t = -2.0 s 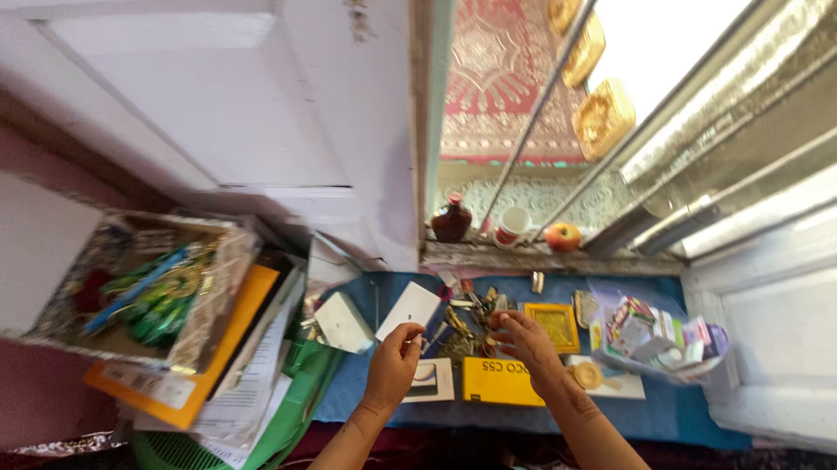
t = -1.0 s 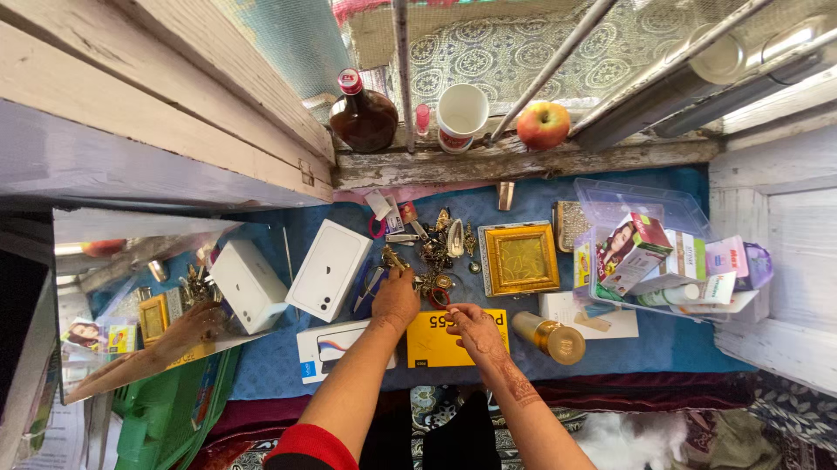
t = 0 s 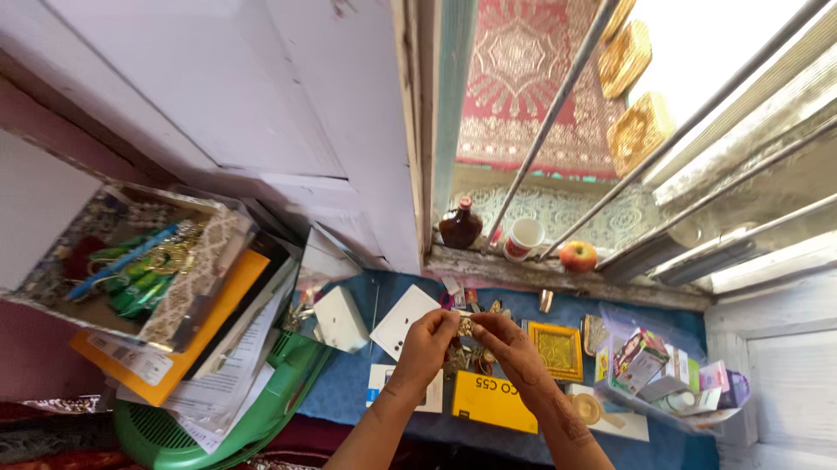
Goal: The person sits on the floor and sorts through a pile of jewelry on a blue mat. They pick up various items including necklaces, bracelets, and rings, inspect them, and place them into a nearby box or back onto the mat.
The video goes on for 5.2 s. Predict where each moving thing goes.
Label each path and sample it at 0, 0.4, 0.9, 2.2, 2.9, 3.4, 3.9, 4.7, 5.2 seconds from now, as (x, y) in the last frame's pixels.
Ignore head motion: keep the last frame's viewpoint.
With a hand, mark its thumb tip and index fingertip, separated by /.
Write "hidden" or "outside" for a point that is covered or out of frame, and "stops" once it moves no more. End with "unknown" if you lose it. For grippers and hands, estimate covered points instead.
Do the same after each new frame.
ornate gold hair clip: (464, 324) (469, 277) (440, 253) (599, 257) (599, 243) (549, 213) (515, 257) (490, 333) (480, 357)
left hand: (455, 315)/(461, 329) (454, 277)/(462, 264) (456, 343)/(463, 286) (588, 344)/(637, 297) (570, 324)/(612, 266) (529, 300)/(558, 240) (503, 323)/(534, 292) (462, 377)/(479, 340) (463, 392)/(454, 339)
right hand: (478, 330)/(473, 323) (483, 283)/(481, 283) (476, 299)/(463, 258) (635, 290)/(617, 263) (628, 266)/(607, 244) (583, 234)/(567, 216) (542, 286)/(526, 259) (516, 359)/(502, 322) (510, 383)/(497, 345)

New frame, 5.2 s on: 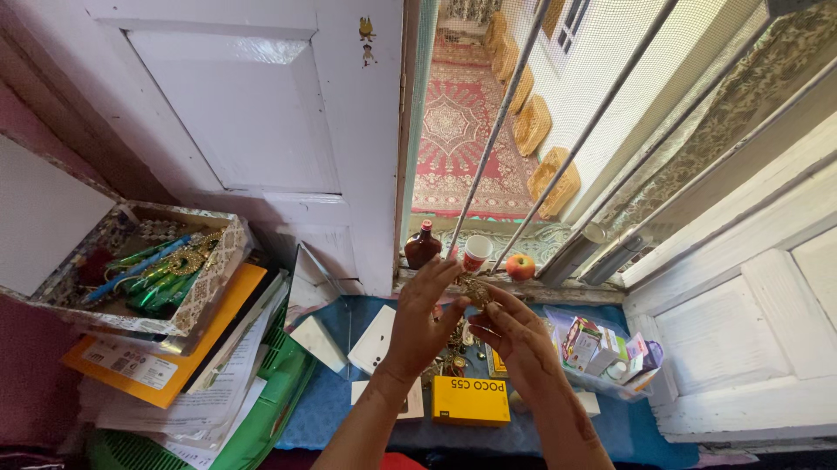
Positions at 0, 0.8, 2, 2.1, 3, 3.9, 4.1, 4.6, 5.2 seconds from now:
ornate gold hair clip: (473, 289) (470, 289) (465, 303) (467, 301) (466, 281) (466, 276) (480, 280) (474, 257) (480, 294)
left hand: (469, 300)/(458, 267) (470, 328)/(466, 286) (445, 299)/(444, 280) (449, 299)/(448, 284) (466, 294)/(445, 262) (459, 282)/(447, 276) (481, 298)/(459, 272) (512, 297)/(497, 250) (491, 251)/(482, 240)
right hand: (496, 304)/(483, 286) (490, 309)/(471, 301) (489, 310)/(472, 313) (493, 306)/(476, 308) (487, 281)/(473, 281) (504, 257)/(489, 254) (498, 255)/(484, 252) (482, 273)/(471, 265) (482, 280)/(473, 275)

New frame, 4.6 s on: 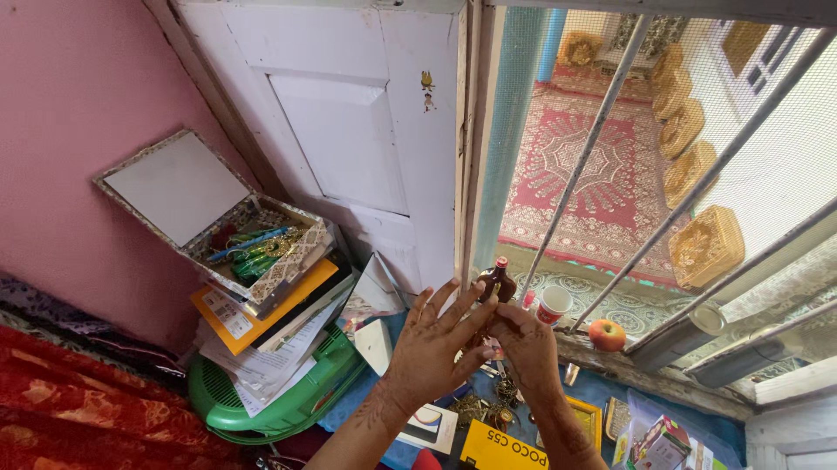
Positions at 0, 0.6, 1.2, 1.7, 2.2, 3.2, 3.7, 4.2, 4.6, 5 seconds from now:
ornate gold hair clip: (490, 303) (477, 342) (486, 346) (495, 302) (515, 315) (506, 320) (498, 318) (492, 315) (501, 322) (500, 324)
left hand: (491, 352)/(491, 301) (494, 301)/(493, 288) (490, 285)/(501, 289) (502, 306)/(507, 294) (512, 336)/(513, 307) (492, 317)/(492, 301) (478, 304)/(467, 278) (481, 312)/(480, 292) (488, 322)/(492, 298) (487, 324)/(483, 302)
right hand: (494, 322)/(487, 311) (486, 328)/(482, 321) (492, 330)/(488, 322) (516, 307)/(503, 299) (542, 302)/(530, 294) (523, 326)/(526, 316) (513, 334)/(524, 319) (507, 334)/(507, 324) (504, 330)/(503, 315) (498, 332)/(497, 320)

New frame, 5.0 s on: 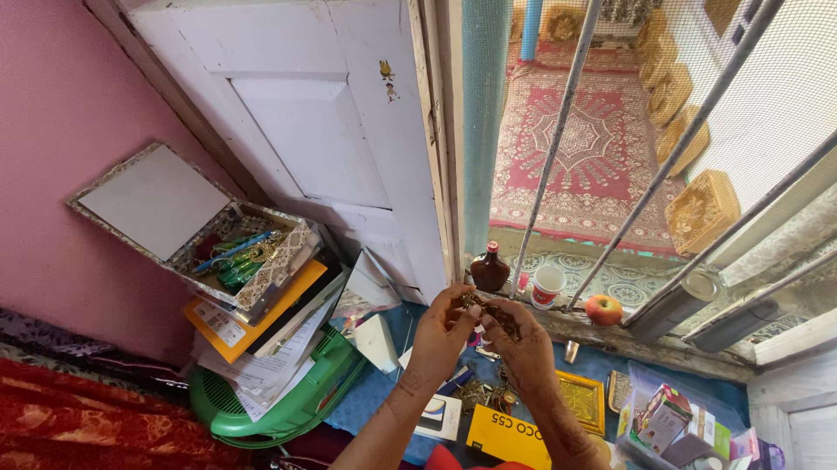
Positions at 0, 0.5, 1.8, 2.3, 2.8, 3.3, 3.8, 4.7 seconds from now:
ornate gold hair clip: (488, 312) (482, 315) (395, 312) (245, 266) (231, 242) (227, 229) hidden hidden
left hand: (475, 313)/(471, 291) (473, 312)/(466, 295) (390, 312)/(389, 290) (252, 280)/(238, 261) (224, 259)/(213, 243) (242, 259)/(233, 245) (390, 296)/(392, 289) (473, 386)/(475, 381)
right hand: (488, 319)/(487, 306) (480, 322)/(482, 311) (423, 311)/(415, 304) (290, 265)/(279, 248) (263, 231)/(267, 223) (326, 229)/(321, 231) (504, 305)/(495, 305) (512, 403)/(512, 401)

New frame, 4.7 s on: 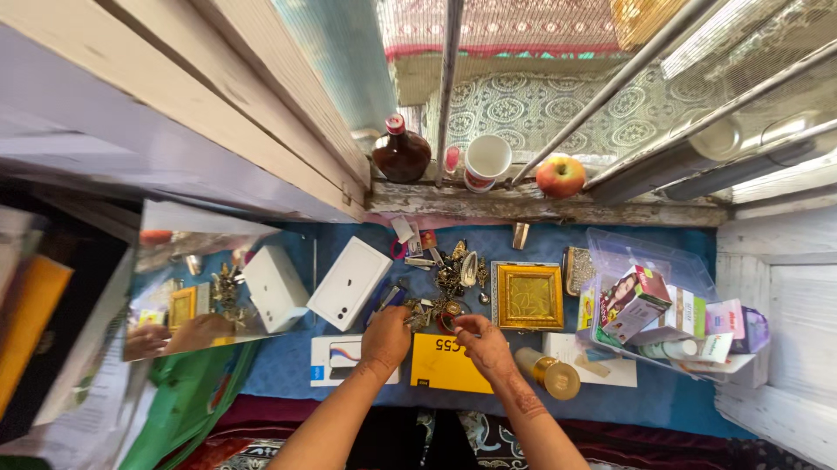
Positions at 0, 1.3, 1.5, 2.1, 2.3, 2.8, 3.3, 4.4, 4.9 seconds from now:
silver square-pendant earrings: (418, 313) (424, 324) (409, 316) (353, 427) (357, 428) (350, 427) (358, 399) outside (379, 426)
left hand: (407, 326)/(408, 317) (402, 325)/(406, 331) (361, 353)/(353, 353) (327, 433)/(325, 411) (314, 418)/(310, 400) (337, 445)/(324, 422) (331, 378)/(334, 372) (332, 462)/(339, 443) outside/(305, 460)
right hand: (458, 333)/(458, 325) (442, 329)/(442, 316) (423, 325)/(421, 314) (366, 433)/(363, 400) (379, 431)/(368, 393) (367, 448)/(358, 396) (379, 440)/(385, 393) outside/(413, 467) (432, 421)/(422, 385)

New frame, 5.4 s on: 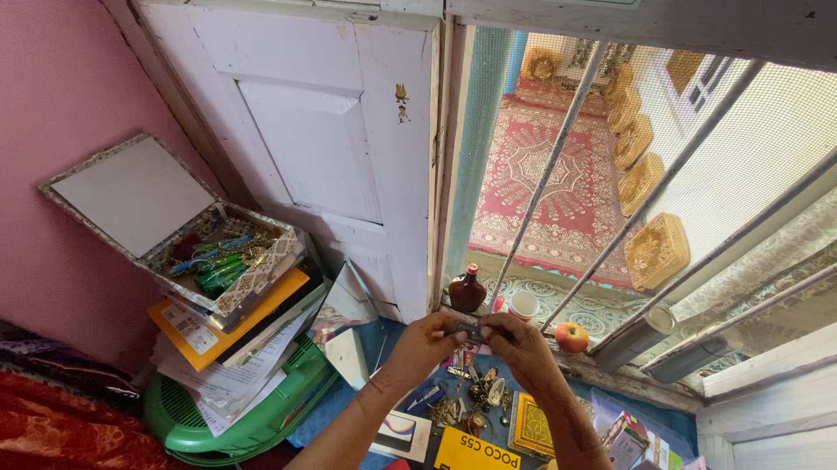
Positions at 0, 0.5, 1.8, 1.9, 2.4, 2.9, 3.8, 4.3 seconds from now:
silver square-pendant earrings: (468, 330) (474, 337) (488, 338) (489, 343) (498, 354) (477, 339) (460, 347) (455, 343)
left hand: (466, 337)/(468, 328) (453, 321)/(459, 316) (490, 385)/(506, 369) (491, 406)/(512, 391) (471, 354)/(475, 331) (456, 341)/(451, 341) (472, 316)/(465, 311) (473, 313)/(467, 306)
right hand: (485, 334)/(480, 328) (492, 339)/(485, 340) (496, 341)/(481, 329) (507, 331)/(490, 316) (532, 326)/(496, 297) (510, 333)/(497, 313) (456, 351)/(435, 351) (445, 360)/(429, 345)

